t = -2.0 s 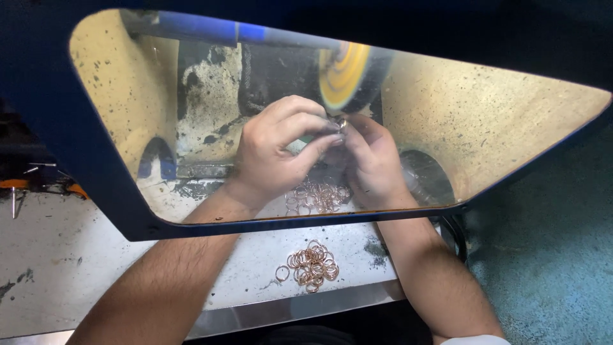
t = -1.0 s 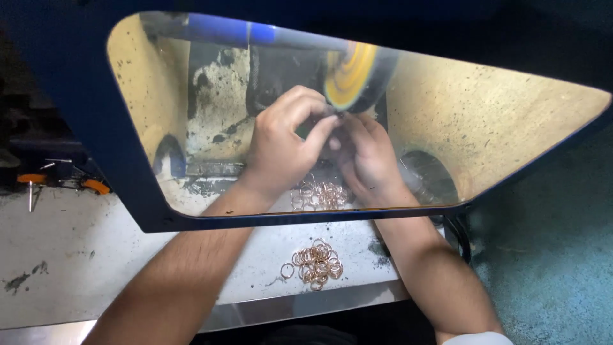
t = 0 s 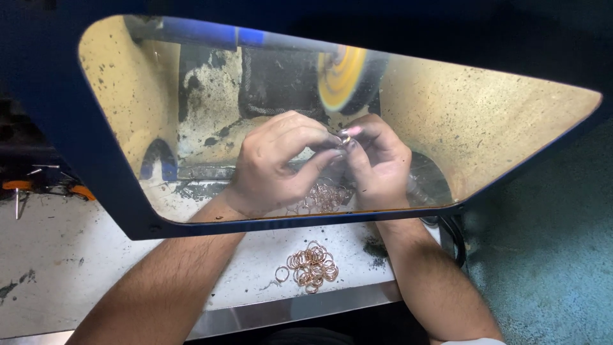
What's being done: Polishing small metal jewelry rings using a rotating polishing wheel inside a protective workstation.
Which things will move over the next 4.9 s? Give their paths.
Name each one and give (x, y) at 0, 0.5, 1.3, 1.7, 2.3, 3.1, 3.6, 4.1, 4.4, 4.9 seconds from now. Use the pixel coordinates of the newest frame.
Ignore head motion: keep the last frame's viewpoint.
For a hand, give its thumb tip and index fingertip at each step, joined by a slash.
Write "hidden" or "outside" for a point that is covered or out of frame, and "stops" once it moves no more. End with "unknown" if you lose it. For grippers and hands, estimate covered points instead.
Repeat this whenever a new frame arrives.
small shiny metal ring: (346, 141) (340, 120) (335, 118) (350, 142) (328, 115) (342, 135) (329, 116) (329, 117) (323, 110) (327, 112)
left hand: (340, 145)/(338, 146) (332, 118)/(336, 118) (329, 117)/(329, 115) (345, 144)/(345, 140) (324, 117)/(323, 117) (335, 135)/(336, 130) (332, 122)/(334, 121) (336, 127)/(334, 125) (333, 120)/(327, 122) (333, 123)/(333, 121)
right hand: (348, 137)/(344, 134) (349, 121)/(345, 117) (340, 121)/(338, 117) (356, 139)/(359, 138) (332, 119)/(322, 121) (347, 132)/(349, 130) (334, 122)/(329, 122) (334, 124)/(328, 116) (328, 117)/(321, 116) (335, 119)/(327, 118)

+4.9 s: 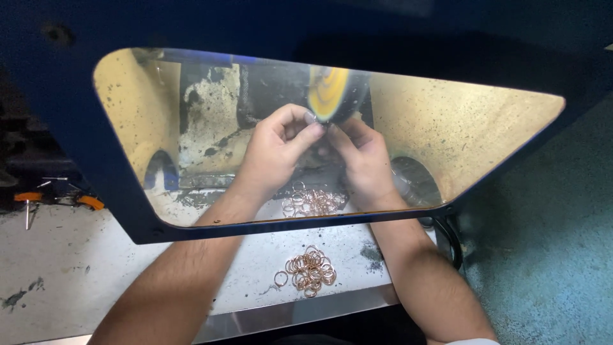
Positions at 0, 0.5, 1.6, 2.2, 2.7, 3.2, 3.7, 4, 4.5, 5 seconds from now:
small shiny metal ring: (320, 121) (322, 124) (324, 134) (324, 130) (320, 125) (326, 139) (324, 129) (329, 127) (324, 134) (318, 123)
left hand: (326, 131)/(326, 129) (319, 125)/(319, 125) (320, 137)/(317, 128) (324, 138)/(325, 139) (328, 134)/(326, 138) (327, 153)/(324, 151) (319, 136)/(319, 130) (327, 130)/(329, 129) (323, 140)/(320, 134) (327, 136)/(326, 131)
right hand: (329, 127)/(321, 127) (327, 133)/(319, 126) (333, 136)/(330, 128) (325, 137)/(324, 128) (329, 129)/(325, 131) (337, 145)/(332, 137) (326, 144)/(336, 128) (328, 125)/(322, 123) (331, 132)/(330, 127) (323, 128)/(318, 138)

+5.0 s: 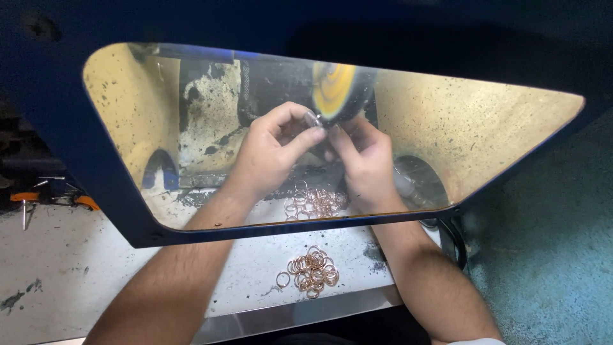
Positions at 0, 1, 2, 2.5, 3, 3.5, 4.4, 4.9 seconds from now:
small shiny metal ring: (321, 121) (328, 129) (324, 120) (328, 123) (328, 146) (333, 153) (332, 152) (328, 150)
left hand: (331, 135)/(329, 130) (327, 136)/(324, 133) (329, 126)/(333, 126) (329, 130)/(332, 132) (328, 153)/(323, 155) (332, 162)/(329, 149) (327, 158)/(327, 146) (326, 153)/(323, 143)
right hand: (326, 126)/(321, 137) (337, 132)/(334, 121) (329, 124)/(324, 122) (336, 127)/(330, 127) (336, 143)/(332, 133) (336, 152)/(340, 143) (331, 150)/(334, 141) (330, 148)/(331, 137)

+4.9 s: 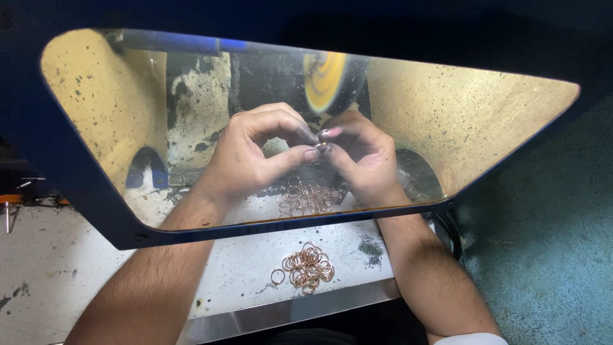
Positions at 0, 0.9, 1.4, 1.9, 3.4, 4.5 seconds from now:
small shiny metal ring: (321, 146) (319, 143) (321, 143) (317, 142) (323, 123) (328, 123)
left hand: (318, 149)/(315, 139) (313, 147)/(313, 136) (314, 148)/(312, 138) (311, 146)/(311, 137) (316, 123)/(322, 122) (315, 127)/(322, 125)
right hand: (323, 144)/(323, 132) (323, 146)/(324, 137) (323, 140)/(324, 131) (324, 146)/(323, 135) (324, 124)/(325, 113) (327, 128)/(329, 120)

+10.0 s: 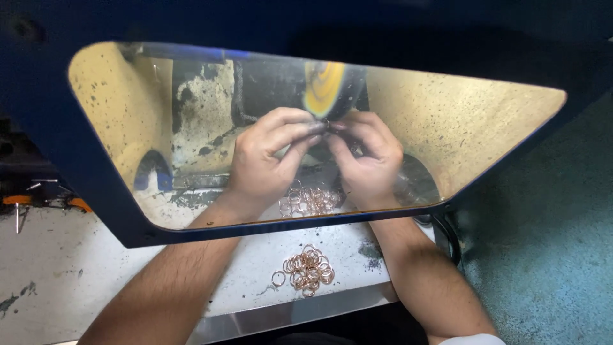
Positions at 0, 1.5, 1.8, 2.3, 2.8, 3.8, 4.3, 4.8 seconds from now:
left hand: (317, 129)/(323, 129) (319, 130)/(324, 129) (318, 130)/(324, 130) (318, 130)/(323, 131) (320, 132)/(325, 131) (324, 143)/(322, 135) (319, 133)/(321, 124) (318, 139)/(310, 131)
right hand: (327, 128)/(330, 125) (330, 126)/(333, 123) (327, 131)/(332, 126) (329, 126)/(331, 121) (330, 129)/(333, 124) (334, 140)/(337, 134) (324, 137)/(324, 130) (320, 137)/(321, 128)

